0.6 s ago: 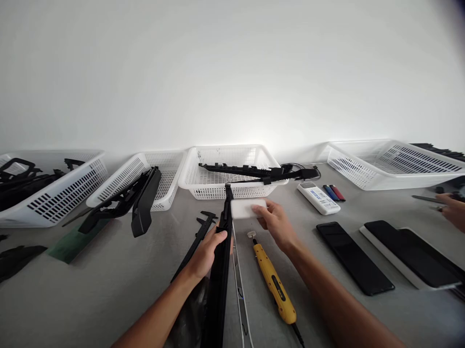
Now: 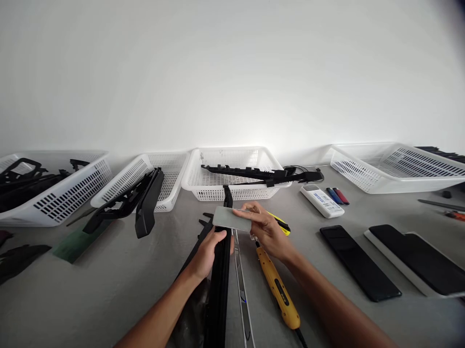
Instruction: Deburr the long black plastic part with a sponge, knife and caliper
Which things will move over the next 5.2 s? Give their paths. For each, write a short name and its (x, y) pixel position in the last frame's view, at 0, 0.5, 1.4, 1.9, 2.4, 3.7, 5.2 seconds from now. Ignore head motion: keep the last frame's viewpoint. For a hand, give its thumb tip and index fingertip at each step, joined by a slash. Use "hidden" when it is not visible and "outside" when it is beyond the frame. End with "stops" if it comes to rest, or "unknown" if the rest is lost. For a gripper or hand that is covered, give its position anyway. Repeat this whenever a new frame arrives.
long black plastic part: (220, 266) (225, 266) (230, 277) (231, 276) stops
white and grey sanding sponge: (232, 219) (234, 219) (249, 218) stops
left hand: (229, 229)/(229, 243) (230, 232)/(232, 239) (233, 229)/(241, 231) (232, 228)/(240, 230) (235, 230)/(245, 230) (234, 229)/(241, 236) (231, 231)/(240, 222)
right hand: (250, 227)/(230, 213) (245, 228)/(232, 212) (248, 212)/(248, 214) stops

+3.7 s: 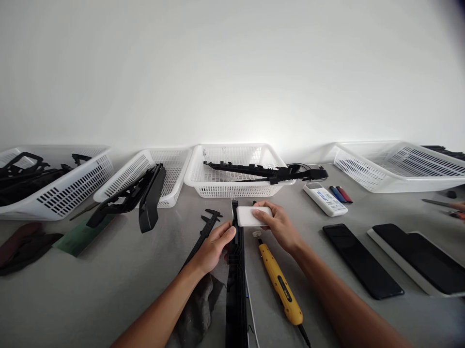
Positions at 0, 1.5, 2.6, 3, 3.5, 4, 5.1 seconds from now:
long black plastic part: (237, 273) (237, 271) (233, 270) (223, 271) (231, 269) (228, 265) (228, 263)
left hand: (237, 226)/(243, 233) (234, 227)/(243, 219) (233, 222)/(241, 226) (232, 222)/(241, 224) (232, 222)/(241, 223) (231, 225)/(239, 214) (229, 220)/(234, 211)
right hand: (253, 208)/(253, 212) (252, 208)/(252, 210) (259, 228)/(253, 223) (262, 227)/(257, 223) (263, 225)/(259, 221) (259, 229)/(254, 225) (248, 212)/(247, 218)

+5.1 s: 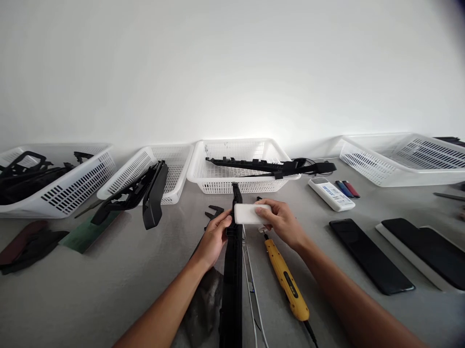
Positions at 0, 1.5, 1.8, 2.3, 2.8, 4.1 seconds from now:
long black plastic part: (233, 259) (237, 256) (239, 258) (237, 251) (241, 249) (237, 248)
white and grey sanding sponge: (252, 214) (250, 224) (246, 221) (256, 211) (260, 205) (258, 193)
left hand: (233, 216)/(238, 208) (229, 211)/(233, 207) (233, 215)/(239, 211) (235, 217)/(246, 215) (238, 218)/(239, 221) (236, 216)/(243, 218)
right hand: (253, 208)/(251, 214) (254, 215)/(252, 219) (250, 212)/(248, 217) (260, 202)/(256, 207) (263, 199)/(260, 199) (257, 207)/(253, 194)

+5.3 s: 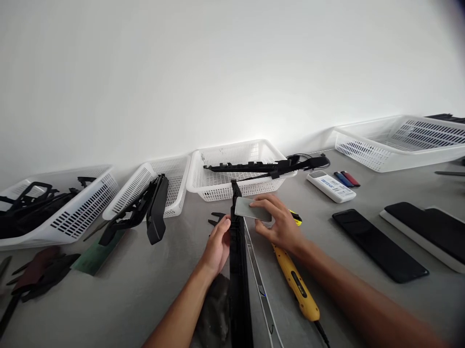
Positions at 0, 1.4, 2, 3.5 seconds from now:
long black plastic part: (238, 253) (239, 247) (246, 244) (236, 216)
white and grey sanding sponge: (252, 209) (245, 221) (250, 210) (253, 207)
left hand: (231, 218)/(239, 220) (230, 219)/(234, 212) (247, 230)/(249, 220) (251, 236)/(246, 224)
right hand: (260, 216)/(252, 206) (251, 230)/(244, 216) (256, 219)/(250, 206) (257, 215)/(251, 204)

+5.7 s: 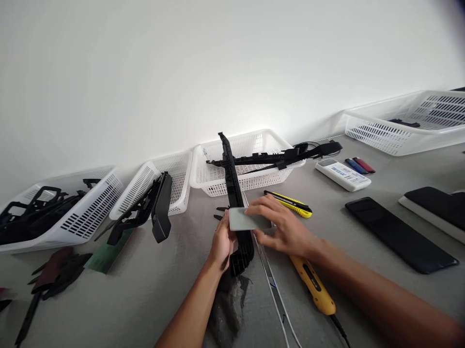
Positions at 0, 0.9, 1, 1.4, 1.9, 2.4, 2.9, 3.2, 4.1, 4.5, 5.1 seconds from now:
long black plastic part: hidden (226, 189) (228, 184) (235, 175) (230, 175) (237, 177) (237, 177) (237, 179) (198, 160) (168, 145) (203, 163)
white and grey sanding sponge: (248, 218) (244, 234) (249, 220) (249, 214) (256, 208) (251, 239) (267, 215) (265, 216) (255, 227) stops
yellow corded rotary tool: (309, 276) (309, 276) (309, 276) (309, 276) (309, 276) (309, 276) (309, 276) (309, 276) (309, 276) (309, 276) (314, 336)
right hand: (256, 227)/(245, 214) (255, 240)/(244, 225) (256, 232)/(246, 217) (260, 229)/(250, 217) (261, 225)/(255, 216) (266, 232)/(253, 232) (274, 217)/(262, 219) (274, 215)/(261, 215) (267, 206)/(265, 208) (296, 271)/(299, 247) (292, 343)/(287, 298)

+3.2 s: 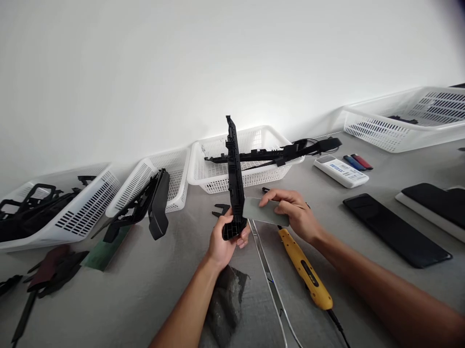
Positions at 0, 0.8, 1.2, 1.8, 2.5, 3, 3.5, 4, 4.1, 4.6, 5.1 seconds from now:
long black plastic part: (235, 175) (194, 156) (163, 141) (200, 159) (228, 174) (251, 172) (273, 173) (248, 238) (253, 241) (250, 244) (246, 246)
white and grey sanding sponge: (263, 212) (250, 225) stops
yellow corded rotary tool: (305, 269) (305, 269) (305, 269) (311, 330) (255, 197) (278, 178) (306, 153) (277, 205) (284, 194) (287, 212) (283, 238)
left hand: (236, 216)/(244, 216) (233, 211)/(232, 196) (235, 211)/(222, 215) (239, 217)/(225, 217) (236, 216)/(233, 217) (247, 222)/(244, 222) (258, 229)/(252, 215) (243, 229)/(243, 195) (251, 235)/(250, 197) (257, 241)/(254, 199) (249, 232)/(250, 197)
right hand: (272, 211)/(259, 211) (265, 202)/(262, 204) (293, 265)/(296, 242) (289, 336)/(285, 293) (239, 192)/(253, 202) unknown

